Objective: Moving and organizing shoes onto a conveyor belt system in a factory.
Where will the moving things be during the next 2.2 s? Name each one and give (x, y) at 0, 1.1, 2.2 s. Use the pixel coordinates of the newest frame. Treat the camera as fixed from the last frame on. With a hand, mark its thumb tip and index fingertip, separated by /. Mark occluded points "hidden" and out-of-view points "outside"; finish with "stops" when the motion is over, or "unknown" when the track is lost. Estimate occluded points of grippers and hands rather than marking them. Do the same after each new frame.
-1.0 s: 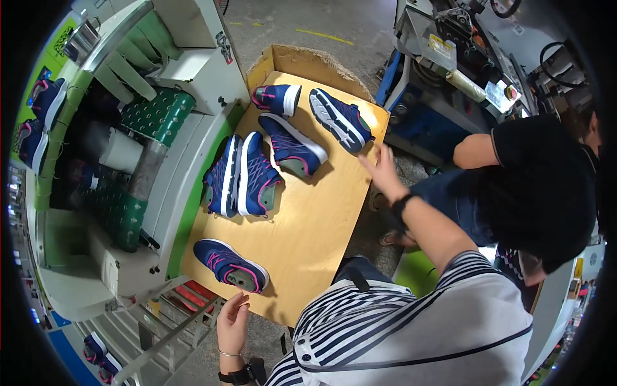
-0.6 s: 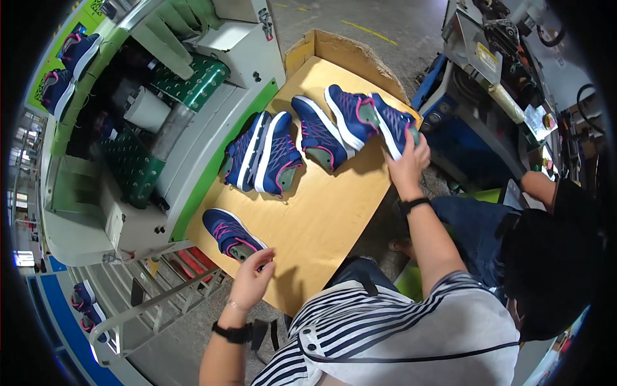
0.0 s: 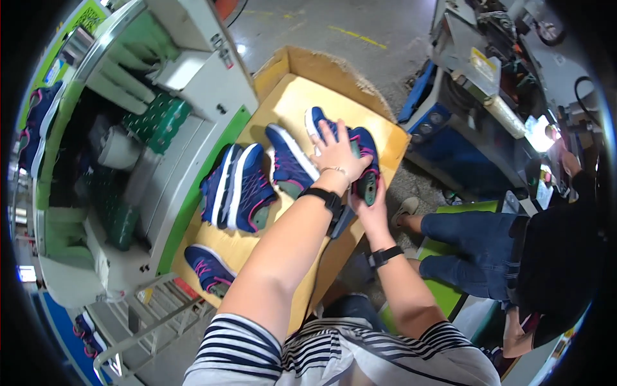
navy sneaker with pink trim: (364, 164) (307, 261) (226, 219)
navy sneaker with pink trim: (326, 131) (272, 288) (272, 288)
navy sneaker with pink trim: (252, 188) (252, 182) (223, 183)
left hand: (370, 161)/(337, 121) (272, 222)/(247, 181) (110, 197)/(103, 192)
right hand: (353, 195)/(379, 175) (328, 291)/(330, 259) (181, 143)/(172, 128)

